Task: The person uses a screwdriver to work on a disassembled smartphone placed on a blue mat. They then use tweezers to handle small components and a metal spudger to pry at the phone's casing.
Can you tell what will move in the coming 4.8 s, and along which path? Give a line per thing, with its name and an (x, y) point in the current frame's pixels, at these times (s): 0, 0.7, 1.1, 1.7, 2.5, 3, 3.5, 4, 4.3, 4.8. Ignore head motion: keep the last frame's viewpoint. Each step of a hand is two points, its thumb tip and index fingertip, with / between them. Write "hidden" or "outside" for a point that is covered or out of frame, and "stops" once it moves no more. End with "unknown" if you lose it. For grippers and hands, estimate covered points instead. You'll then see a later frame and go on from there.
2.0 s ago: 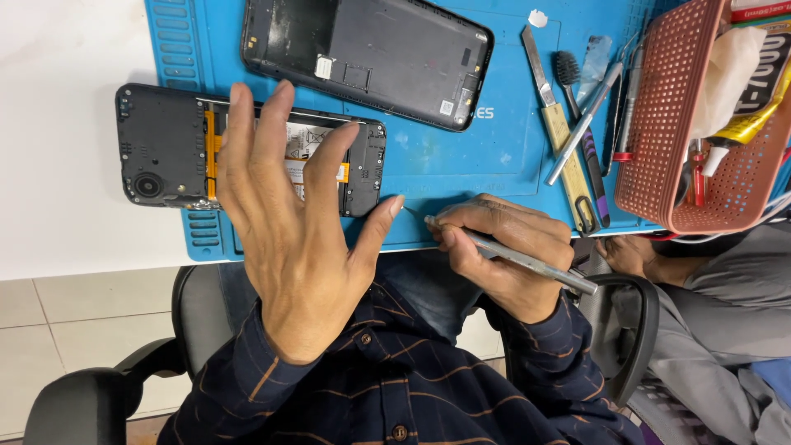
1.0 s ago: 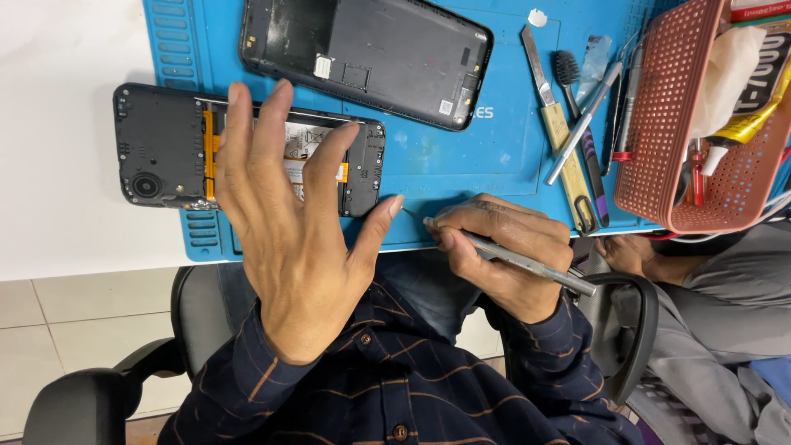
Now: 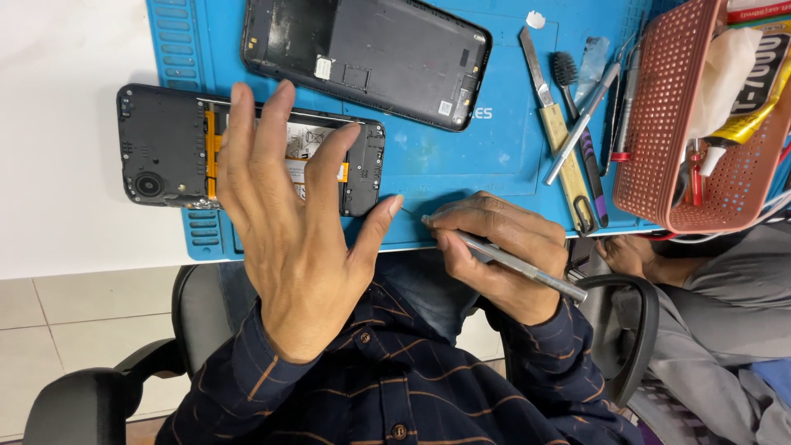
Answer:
silver precision craft knife: (497, 255) (492, 261) stops

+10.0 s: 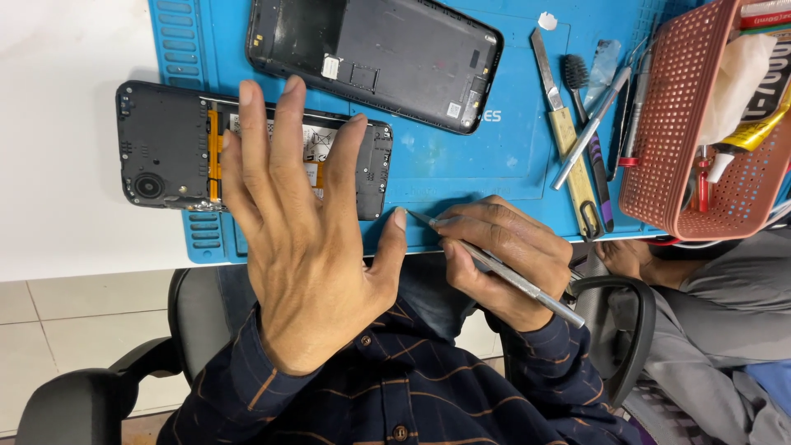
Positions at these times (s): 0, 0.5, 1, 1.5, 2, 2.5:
left hand: (401, 207)/(360, 126) (397, 204)/(357, 126) (397, 204)/(355, 127) (398, 204)/(358, 127) (396, 205)/(357, 127) (425, 196)/(362, 112)

